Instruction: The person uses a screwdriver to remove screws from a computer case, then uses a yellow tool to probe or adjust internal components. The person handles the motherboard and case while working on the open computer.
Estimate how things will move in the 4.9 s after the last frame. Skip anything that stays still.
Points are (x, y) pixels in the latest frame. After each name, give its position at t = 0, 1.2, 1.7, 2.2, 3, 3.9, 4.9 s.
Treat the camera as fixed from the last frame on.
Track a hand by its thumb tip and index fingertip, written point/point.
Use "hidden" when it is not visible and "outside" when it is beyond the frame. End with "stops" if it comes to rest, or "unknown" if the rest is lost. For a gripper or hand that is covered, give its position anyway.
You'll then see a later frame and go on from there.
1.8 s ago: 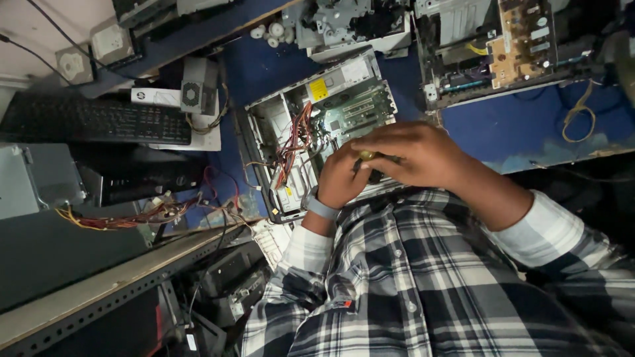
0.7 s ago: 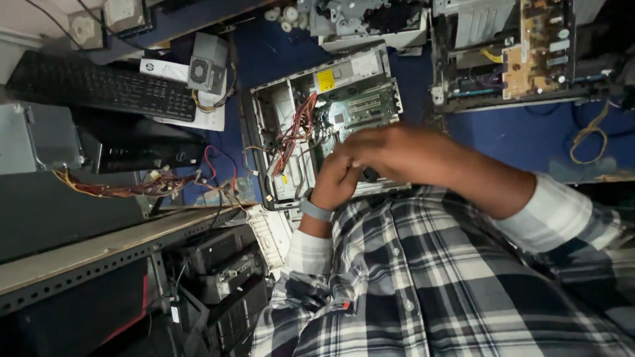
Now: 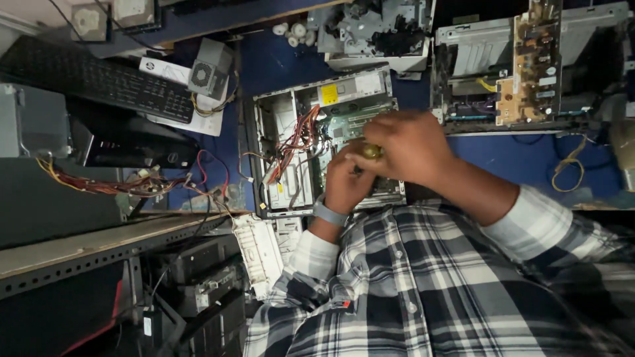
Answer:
long yellow screwdriver: (371, 152) hidden (370, 152) (373, 153) (377, 154) (388, 144) (374, 140)
left hand: (375, 160)/(373, 151) (372, 160)/(375, 149) (373, 162)/(384, 158) (386, 167)/(393, 169) (387, 156)/(386, 146) (391, 155)/(393, 152) (389, 154)/(387, 154)
right hand: (358, 159)/(375, 144) (371, 163)/(356, 152) (359, 171)/(365, 153) (359, 169)/(362, 153) (388, 156)/(366, 140) (368, 159)/(383, 139) (355, 150)/(389, 138)

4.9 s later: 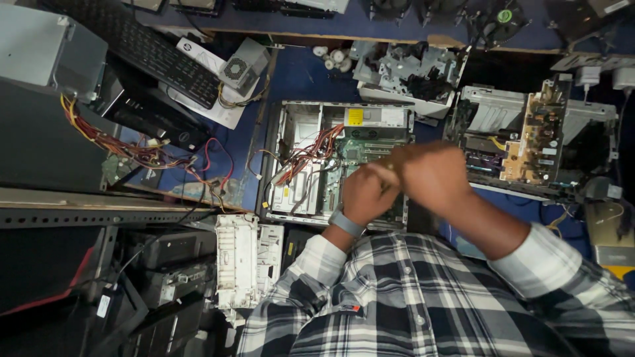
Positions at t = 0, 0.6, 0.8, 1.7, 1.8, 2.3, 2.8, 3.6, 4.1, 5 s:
long yellow screwdriver: (391, 167) hidden hidden (394, 166) (395, 166) (398, 161) (383, 163) (402, 200) (426, 206) (423, 195)
left hand: (399, 184)/(396, 183) (393, 181)/(393, 178) (391, 176)/(381, 174) (386, 177)/(384, 170) (388, 177)/(389, 168) (384, 181)/(389, 178) (380, 185)/(379, 175) (409, 234)/(420, 222) (349, 226)/(352, 185) (362, 221)/(369, 185)
right hand: (375, 170)/(408, 166) (386, 174)/(400, 163) (373, 169)/(403, 163) (393, 173)/(388, 154) (397, 170)/(390, 154) (378, 177)/(391, 154) (373, 172)/(370, 153) (415, 249)/(419, 240) (433, 253)/(435, 254) (414, 232)/(430, 221)

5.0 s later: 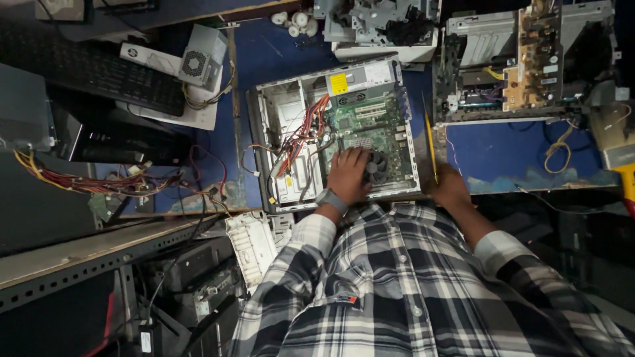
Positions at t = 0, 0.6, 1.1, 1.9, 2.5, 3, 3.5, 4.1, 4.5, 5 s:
long yellow screwdriver: (432, 149) (419, 156) (419, 156) (419, 156) (419, 156) (419, 156) (419, 156) (432, 147) (442, 158) (499, 181)
open desktop computer case: (335, 134) (337, 133) (338, 131) (312, 134) (309, 134) (311, 144) (311, 146) (304, 142) stops
left hand: (369, 186)/(368, 148) (369, 205)/(375, 190) (372, 197)/(374, 187) (295, 198)/(298, 194) (362, 196)/(354, 175) (361, 202)/(352, 181) (361, 209)/(347, 186) (353, 204)/(346, 202) (401, 186)/(395, 180) (424, 150)/(425, 142)
right hand: (423, 182)/(435, 167) (433, 157)/(441, 155) (419, 152)/(431, 150) (367, 191)/(386, 165) (371, 173)/(371, 158) (371, 184)/(373, 171) (376, 193)/(373, 173) (422, 186)/(432, 178) (443, 200)/(444, 189) (495, 236)/(498, 225)

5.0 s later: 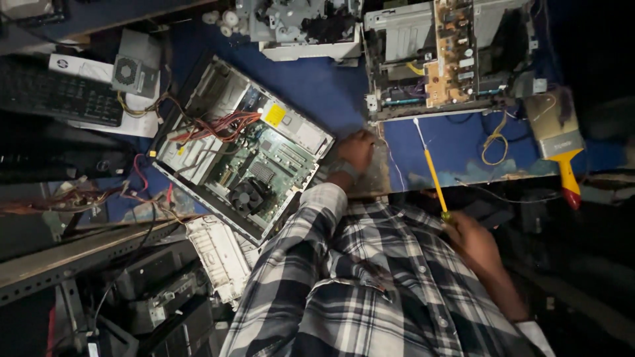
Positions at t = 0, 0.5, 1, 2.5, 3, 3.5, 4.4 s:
long yellow screwdriver: (434, 177) (420, 177) (399, 194) (394, 195) (401, 190) (398, 185) (386, 190)
left hand: (374, 144)/(377, 136) (374, 148)/(369, 146) (349, 165)/(351, 158) (344, 167)/(348, 158) (283, 120)/(265, 101) (295, 124)/(266, 104) (261, 118)/(262, 106)
right hand: (444, 228)/(449, 216) (445, 221)/(447, 209) (434, 224)/(438, 215) (433, 217)/(427, 219) (436, 213)/(429, 216) (427, 212)/(421, 210) (412, 218)/(411, 216)

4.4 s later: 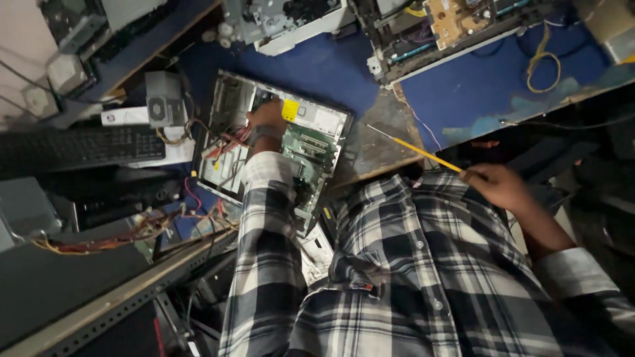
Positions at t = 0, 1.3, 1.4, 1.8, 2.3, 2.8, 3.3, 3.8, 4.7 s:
long yellow screwdriver: (422, 153) (399, 155) (399, 154) (400, 155) (406, 155) (408, 148) stops
left hand: (282, 114)/(281, 102) (287, 126)/(276, 93) (288, 125)/(278, 93) (288, 127)/(277, 94) (291, 127)/(276, 94) (305, 120)/(280, 94) (313, 126)/(283, 97) (318, 125)/(292, 98) (318, 125)/(286, 94)
right hand: (463, 175)/(462, 173) (440, 175)/(438, 172) (440, 176)/(438, 173) (439, 176)/(437, 173) (443, 180)/(451, 169) (447, 171)/(458, 164) (446, 175)/(457, 170) (450, 171)/(462, 168) (446, 176)/(457, 179)

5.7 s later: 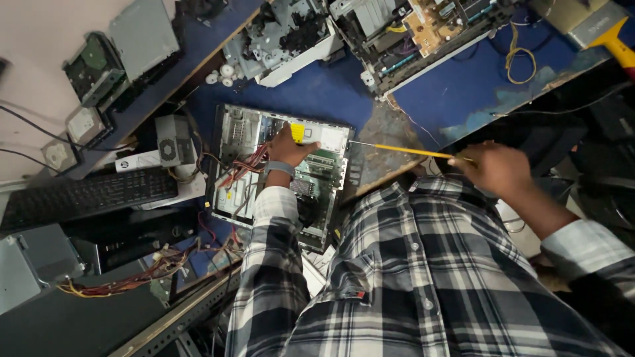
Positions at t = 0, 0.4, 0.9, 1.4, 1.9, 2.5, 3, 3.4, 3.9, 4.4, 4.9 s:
long yellow screwdriver: (413, 152) (413, 153) (416, 149) (413, 156) (414, 150) (406, 159) (424, 162) (472, 156) (478, 159) (439, 162) (427, 170)
left hand: (320, 144)/(291, 122) (321, 143)/(287, 119) (321, 144)/(287, 119) (321, 144)/(287, 119) (321, 144)/(289, 119) (320, 144)/(289, 120) (312, 136)/(290, 119) (390, 129)/(387, 116) (392, 121)/(394, 113) (385, 148)/(387, 146) (363, 153)/(364, 151)
right hand: (452, 162)/(463, 160) (453, 171)/(463, 168) (454, 159)/(470, 153) (451, 174)/(463, 164) (457, 165)/(467, 157) (444, 172)/(448, 175) (464, 176)/(474, 180) (517, 187)/(516, 189) (522, 187)/(526, 202) (487, 177)/(485, 181) (475, 179)/(480, 183)

